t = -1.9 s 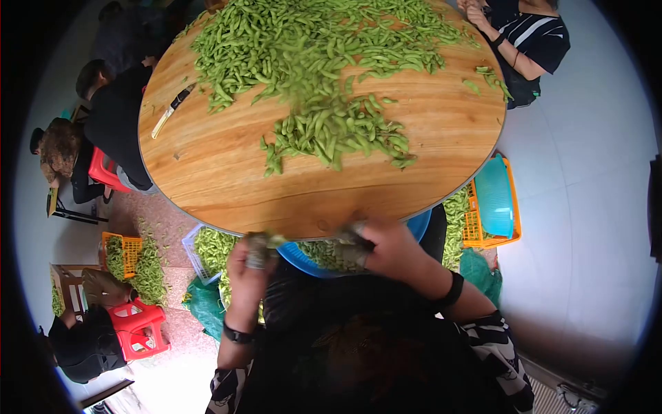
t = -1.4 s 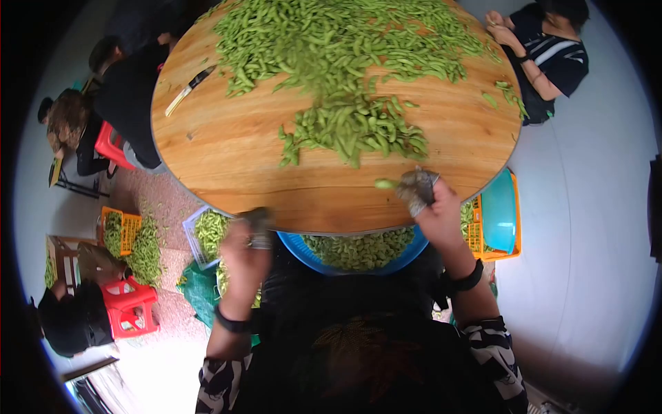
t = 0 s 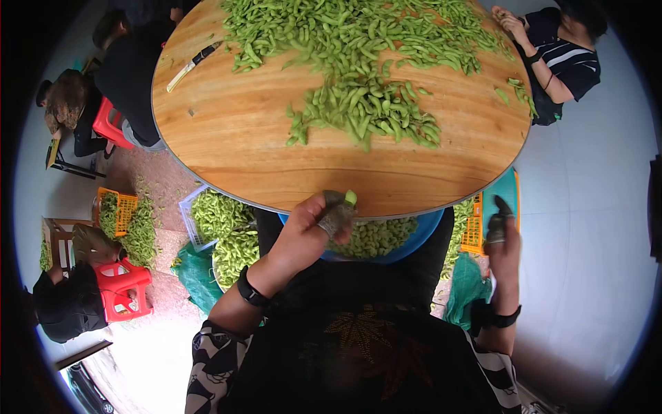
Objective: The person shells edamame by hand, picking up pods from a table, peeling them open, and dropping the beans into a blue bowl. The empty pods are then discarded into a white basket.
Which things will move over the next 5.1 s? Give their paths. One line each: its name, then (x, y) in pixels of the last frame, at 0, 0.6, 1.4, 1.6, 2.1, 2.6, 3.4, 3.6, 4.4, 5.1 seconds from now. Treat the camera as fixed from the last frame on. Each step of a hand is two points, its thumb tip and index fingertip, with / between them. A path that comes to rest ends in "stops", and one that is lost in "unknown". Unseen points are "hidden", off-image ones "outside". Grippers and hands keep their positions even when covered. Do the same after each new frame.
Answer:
small black-handled knife: (503, 208) (371, 208) (380, 206) (382, 206) (388, 205) (383, 214) (437, 167) (419, 191) (382, 206) (377, 206)
green edamame pod: (351, 198) (352, 200) (353, 206) (356, 199) (367, 209) (351, 209) hidden hidden hidden hidden
green edamame pod: hidden hidden hidden hidden hidden hidden (416, 156) (384, 197) (363, 198) (359, 197)
left hand: (343, 211)/(349, 206) (350, 217)/(353, 211) (356, 220)/(358, 208) (350, 205)/(350, 194) (360, 218)/(360, 221) (334, 208)/(343, 224) (266, 166)/(262, 166) (345, 190)/(352, 192) (349, 216)/(350, 210) (347, 213)/(347, 198)
right hand: (490, 223)/(495, 202) (375, 228)/(361, 191) (376, 221)/(358, 206) (382, 222)/(361, 198) (369, 216)/(377, 190) (368, 224)/(375, 211) (422, 164)/(427, 152) (400, 202)/(396, 188) (378, 221)/(363, 195) (373, 218)/(359, 200)

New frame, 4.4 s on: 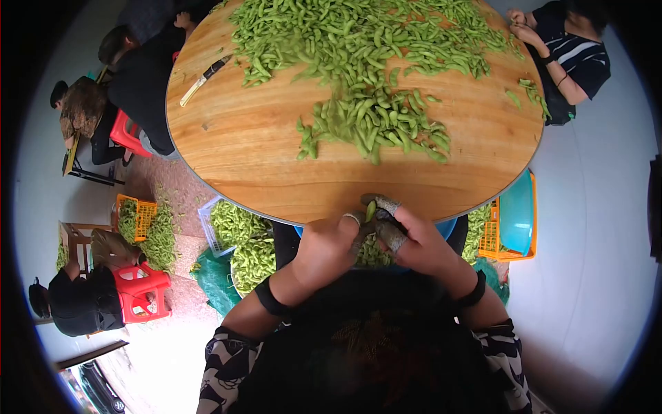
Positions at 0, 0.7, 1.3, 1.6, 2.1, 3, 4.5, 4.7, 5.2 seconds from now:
small black-handled knife: (389, 219) (384, 219) (383, 230) hidden hidden (439, 165) (373, 225) (370, 224) (367, 225)
green edamame pod: hidden hidden hidden hidden hidden (402, 166) (348, 215) (345, 215) (347, 222)
left hand: (358, 228)/(358, 222) (355, 225)/(355, 211) (350, 264)/(358, 251) (348, 262)/(354, 251) (337, 264)/(346, 255) (295, 217)/(301, 203) (348, 227)/(350, 233) (347, 229)/(349, 233) (339, 231)/(347, 233)
right hand: (384, 234)/(370, 209) (380, 231)/(366, 213) (370, 244)/(376, 223) (366, 254)/(372, 232) (363, 251)/(368, 230) (412, 168)/(418, 165) (371, 242)/(359, 209) (369, 242)/(354, 210) (367, 242)/(350, 218)

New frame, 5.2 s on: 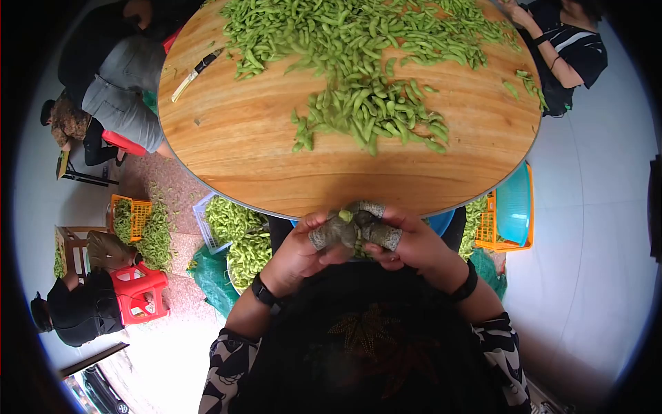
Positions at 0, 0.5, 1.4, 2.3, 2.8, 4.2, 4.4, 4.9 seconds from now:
small black-handled knife: (366, 217) (376, 202) (385, 199) (383, 212) (402, 195) (401, 212) (402, 211) (389, 210)
green edamame pod: (345, 215) (355, 218) (366, 222) (357, 213) (317, 215) hidden hidden hidden
left hand: (338, 225)/(346, 227) (338, 226)/(358, 234) (352, 229)/(362, 240) (349, 227)/(354, 225) (307, 229)/(315, 223) (365, 219)/(371, 212) (366, 220)/(370, 210) (369, 225)/(368, 220)
right hand: (367, 235)/(348, 211) (367, 221)/(359, 212) (371, 221)/(367, 213) (367, 222)/(368, 198) (389, 206)/(379, 204) (396, 235)/(384, 198) (399, 233)/(385, 200) (388, 223)/(372, 207)

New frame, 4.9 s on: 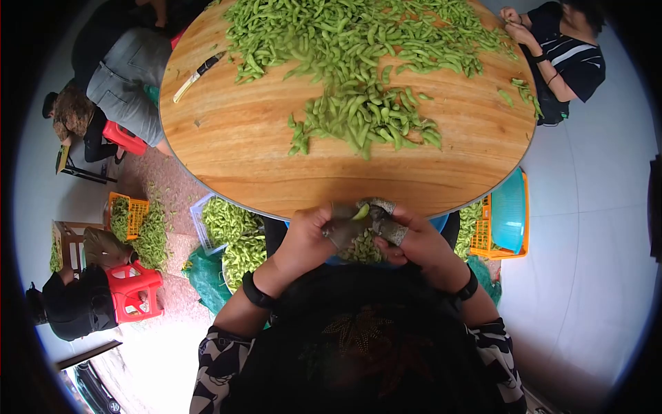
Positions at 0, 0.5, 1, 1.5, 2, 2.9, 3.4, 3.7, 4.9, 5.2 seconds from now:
small black-handled knife: (381, 213) (385, 214) (382, 233) (389, 208) (436, 149) (441, 160) (464, 170) (426, 141) (455, 152) (424, 176)
green edamame pod: (361, 212) (360, 209) (349, 213) (381, 240) hidden hidden hidden hidden hidden hidden
green edamame pod: hidden hidden hidden hidden hidden hidden hidden hidden (433, 139) (401, 165)
left hand: (360, 227)/(359, 223) (354, 222)/(361, 225) (339, 232)/(338, 228) (363, 240)/(362, 245) (206, 212)/(204, 210) (302, 198)/(296, 186) (299, 198)/(294, 189) (290, 206)/(285, 197) (330, 215)/(328, 204) (370, 219)/(370, 208)
right hand: (379, 226)/(364, 211) (386, 233)/(372, 217) (385, 237)/(383, 217) (375, 228)/(372, 228) (424, 154)/(433, 148) (438, 171)/(445, 164) (457, 176)/(464, 169) (424, 155)/(433, 145) (444, 155)/(457, 151) (407, 179)/(419, 172)

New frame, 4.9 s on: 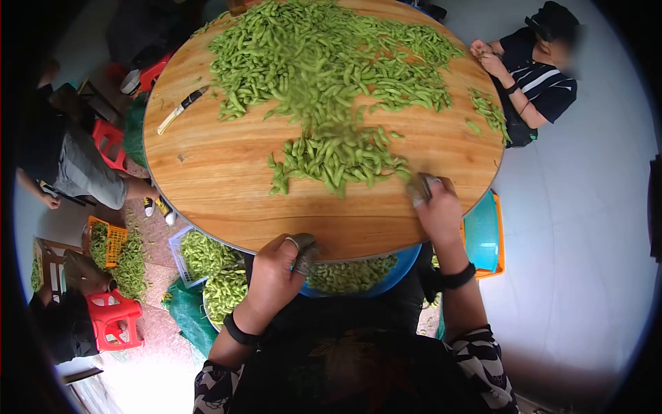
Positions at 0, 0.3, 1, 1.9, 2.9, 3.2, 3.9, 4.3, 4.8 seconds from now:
small black-handled knife: (425, 186) (396, 212) (361, 244) (356, 241) (355, 258) (354, 249) (391, 195) (394, 188) (413, 147)
green edamame pod: (404, 176) (375, 203) (340, 234) (340, 237) hidden hidden hidden hidden hidden
left hand: (311, 252)/(309, 242) (348, 254)/(348, 244) (337, 253)/(342, 251) (328, 251)/(328, 243) (335, 275)/(339, 268) (339, 282)/(343, 286) (222, 229)/(219, 229) (317, 225)/(311, 219) (312, 183)/(316, 165)
right hand: (415, 190)/(427, 185) (380, 215)/(391, 208) (361, 261)/(350, 233) (354, 258)/(339, 238) (344, 267)/(347, 251) (349, 268)/(341, 260) (378, 201)/(386, 189) (376, 191)/(384, 178) (389, 148)/(393, 138)

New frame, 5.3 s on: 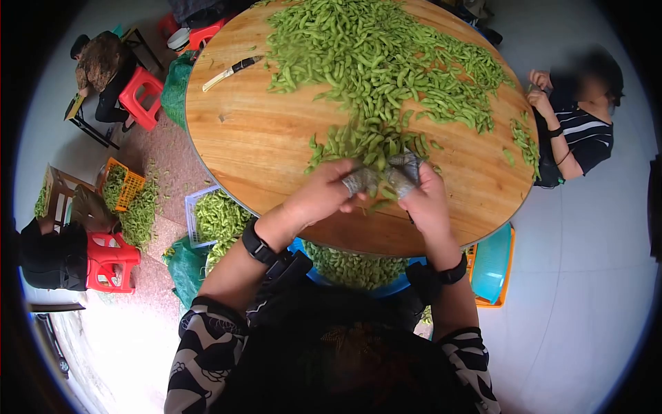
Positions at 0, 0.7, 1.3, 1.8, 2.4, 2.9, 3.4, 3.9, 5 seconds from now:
small black-handled knife: (411, 171) (379, 243) (373, 250) (376, 252) (371, 261) (365, 266) (356, 267) (347, 260) (390, 238)
green edamame pod: (381, 178) (365, 224) (358, 238) (359, 243) (357, 252) (350, 261) (330, 247) hidden hidden
left hand: (360, 180)/(371, 183) (353, 242)/(359, 240) (345, 257)/(348, 246) (345, 260)/(348, 256) (350, 262)/(348, 253) (337, 266)/(345, 256) (315, 263)/(323, 261) (329, 267)/(331, 273) (321, 220)/(321, 205)
right hand: (391, 179)/(394, 165) (376, 262)/(368, 244) (367, 266)/(360, 246) (375, 259)/(358, 244) (369, 273)/(355, 252) (362, 282)/(350, 271) (348, 272)/(353, 257) (339, 278)/(355, 267) (365, 243)/(368, 230)

